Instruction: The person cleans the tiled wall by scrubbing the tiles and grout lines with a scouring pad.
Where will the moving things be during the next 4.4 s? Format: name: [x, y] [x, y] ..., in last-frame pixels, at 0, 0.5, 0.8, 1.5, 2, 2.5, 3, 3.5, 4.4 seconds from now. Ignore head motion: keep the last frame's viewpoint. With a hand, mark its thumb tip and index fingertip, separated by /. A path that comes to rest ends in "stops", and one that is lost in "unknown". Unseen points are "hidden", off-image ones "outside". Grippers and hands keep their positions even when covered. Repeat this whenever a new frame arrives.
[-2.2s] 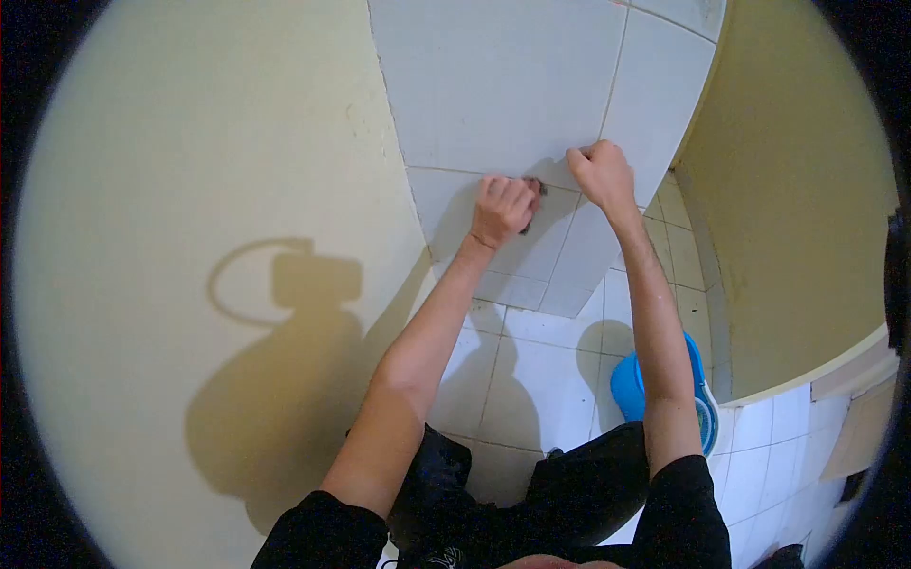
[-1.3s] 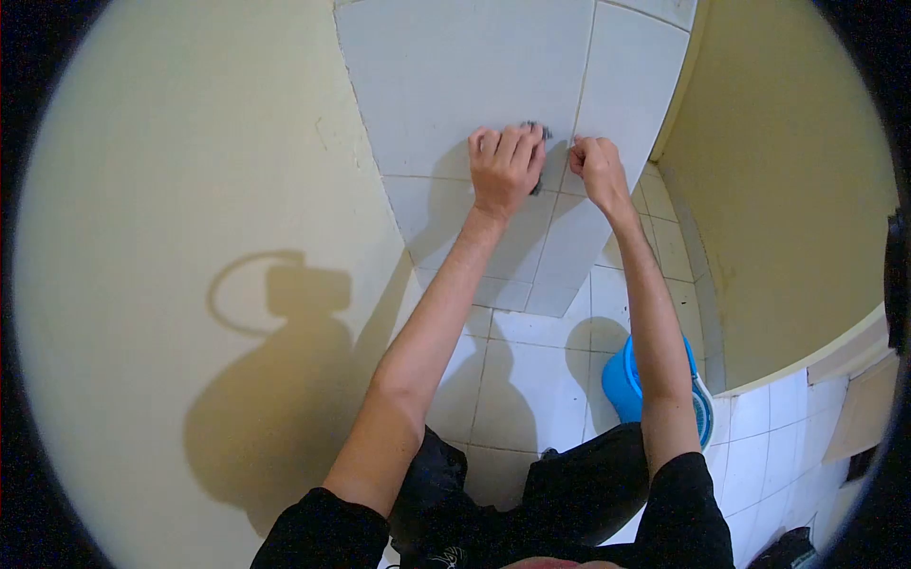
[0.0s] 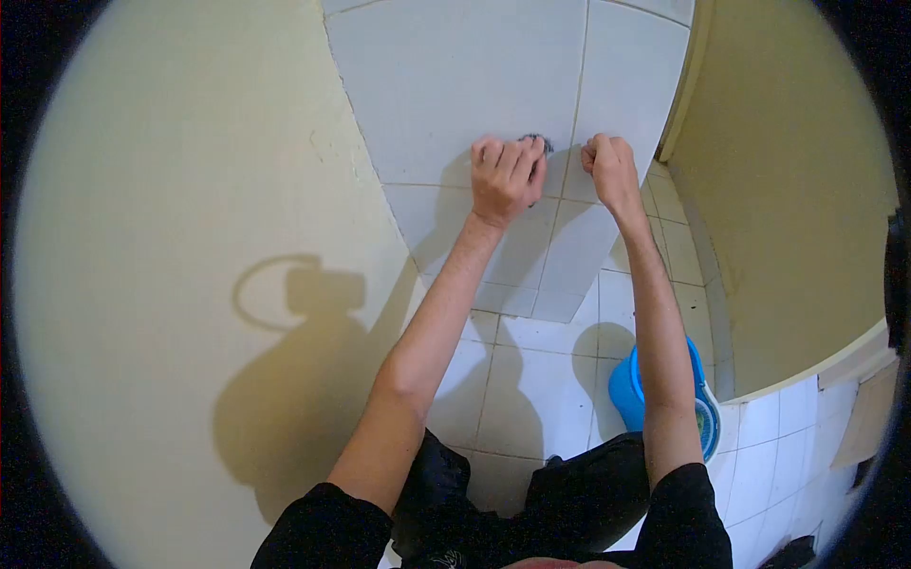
dark steel wool scouring pad: [534, 158] [527, 158] [514, 103] [525, 102] [540, 124] [546, 124] [557, 96] [570, 89] [524, 41]
left hand: [538, 150]/[539, 140] [533, 148]/[533, 144] [519, 88]/[515, 80] [531, 85]/[528, 77] [540, 103]/[539, 94] [551, 109]/[553, 96] [562, 85]/[564, 76] [576, 74]/[575, 67] [531, 24]/[529, 14]

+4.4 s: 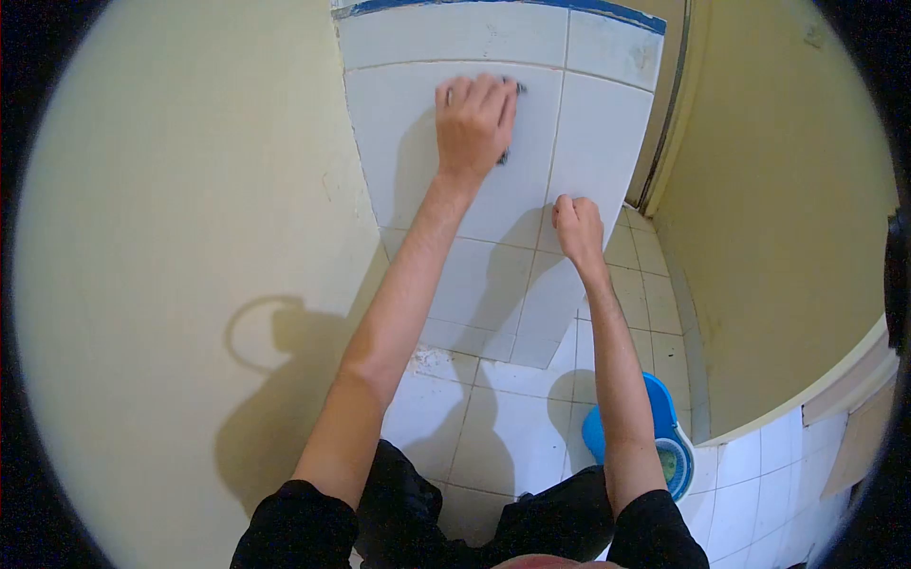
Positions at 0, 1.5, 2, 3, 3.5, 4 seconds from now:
dark steel wool scouring pad: [505, 112] [511, 119] [511, 127] [522, 118] [540, 129] [537, 149]
left hand: [512, 97]/[511, 88] [518, 101]/[516, 95] [519, 112]/[518, 106] [531, 106]/[532, 97] [549, 121]/[553, 112] [543, 149]/[552, 137]

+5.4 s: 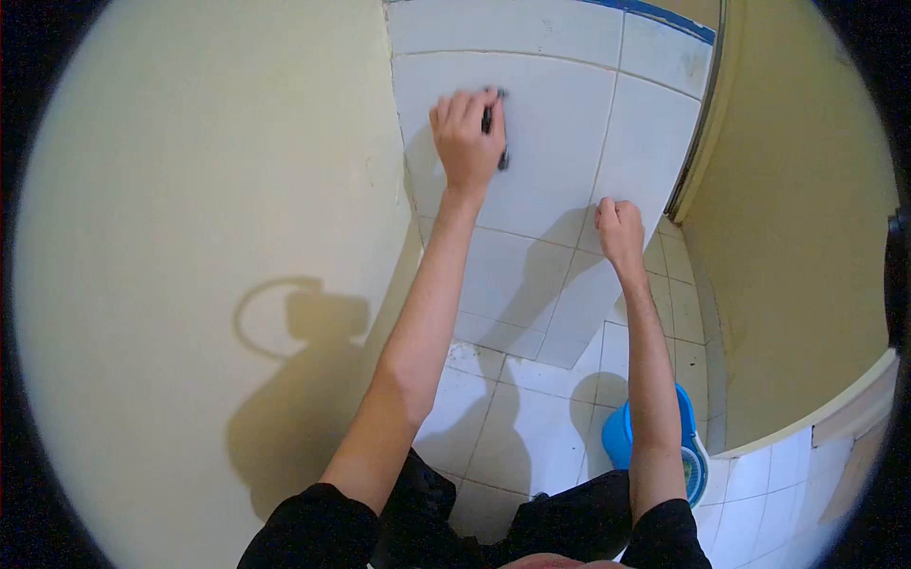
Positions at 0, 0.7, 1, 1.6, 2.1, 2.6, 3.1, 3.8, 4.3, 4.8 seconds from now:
dark steel wool scouring pad: [490, 121] [490, 147] [493, 140] [497, 145] [492, 145] [499, 146] [502, 131] [513, 158] [503, 134] [499, 130]
left hand: [498, 103]/[495, 96] [497, 130]/[497, 124] [499, 126]/[497, 120] [502, 128]/[500, 119] [497, 128]/[494, 120] [504, 127]/[501, 120] [511, 113]/[506, 107] [515, 135]/[513, 133] [508, 116]/[507, 109] [507, 113]/[505, 109]

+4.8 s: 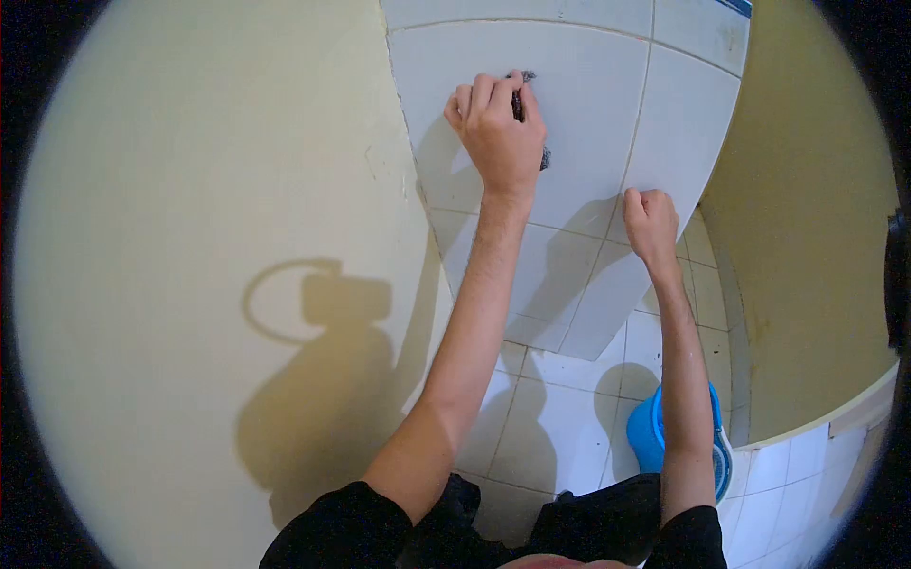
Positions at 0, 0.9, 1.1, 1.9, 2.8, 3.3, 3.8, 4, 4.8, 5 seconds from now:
dark steel wool scouring pad: [520, 110] [531, 124] [522, 112] [516, 91] [453, 146] [458, 186] [459, 198] [456, 171] [472, 222] [478, 198]
left hand: [528, 90]/[525, 85] [529, 101]/[527, 105] [524, 91]/[522, 93] [518, 66]/[515, 70] [459, 126]/[455, 116] [461, 167]/[458, 157] [461, 182]/[459, 173] [460, 155]/[456, 145] [479, 221]/[480, 213] [482, 193]/[481, 185]

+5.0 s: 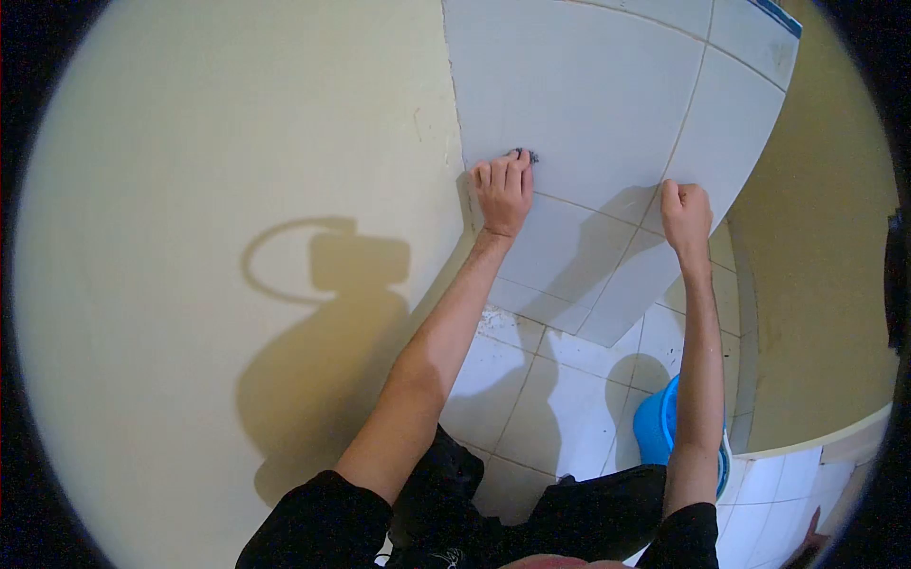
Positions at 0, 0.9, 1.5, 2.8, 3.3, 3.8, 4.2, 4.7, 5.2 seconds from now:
dark steel wool scouring pad: [521, 169] [532, 191] [546, 198] [505, 195] [492, 180] [493, 187] [493, 195] [495, 179] [489, 145]
left hand: [525, 166]/[526, 157] [542, 185]/[539, 185] [556, 193]/[555, 191] [508, 187]/[508, 179] [491, 170]/[488, 161] [490, 170]/[484, 170] [490, 180]/[486, 182] [495, 164]/[489, 160] [495, 129]/[489, 124]

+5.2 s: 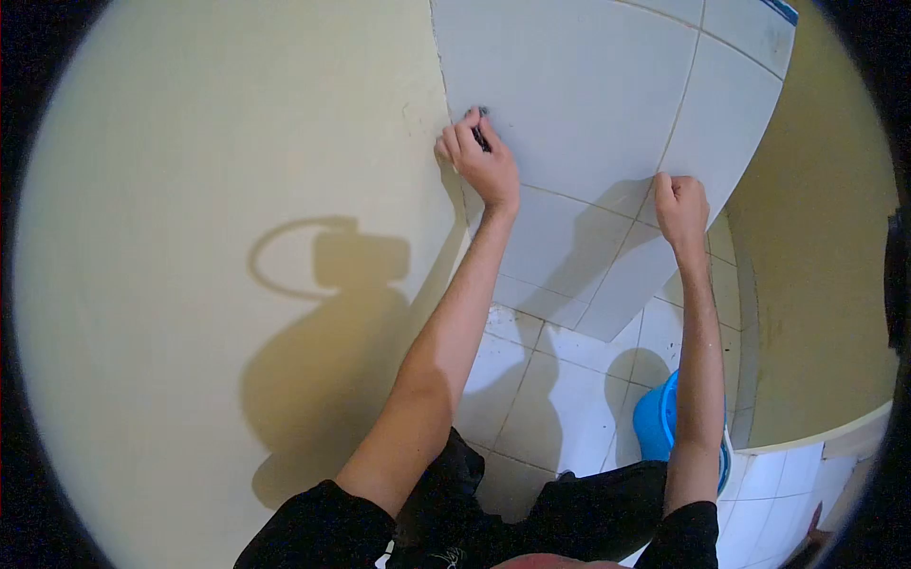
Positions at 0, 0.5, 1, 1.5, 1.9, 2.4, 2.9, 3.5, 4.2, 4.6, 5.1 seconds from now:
dark steel wool scouring pad: [481, 137] [485, 129] [489, 131] [490, 144] [485, 127] [489, 118] [481, 105] [497, 145] [478, 97] [491, 144] [492, 142]
left hand: [487, 120]/[481, 115] [490, 114]/[485, 107] [493, 116]/[487, 108] [492, 128]/[488, 121] [485, 114]/[483, 105] [492, 105]/[490, 99] [487, 88]/[486, 85] [498, 125]/[501, 121] [481, 79]/[482, 77] [490, 130]/[494, 128] [493, 127]/[496, 125]

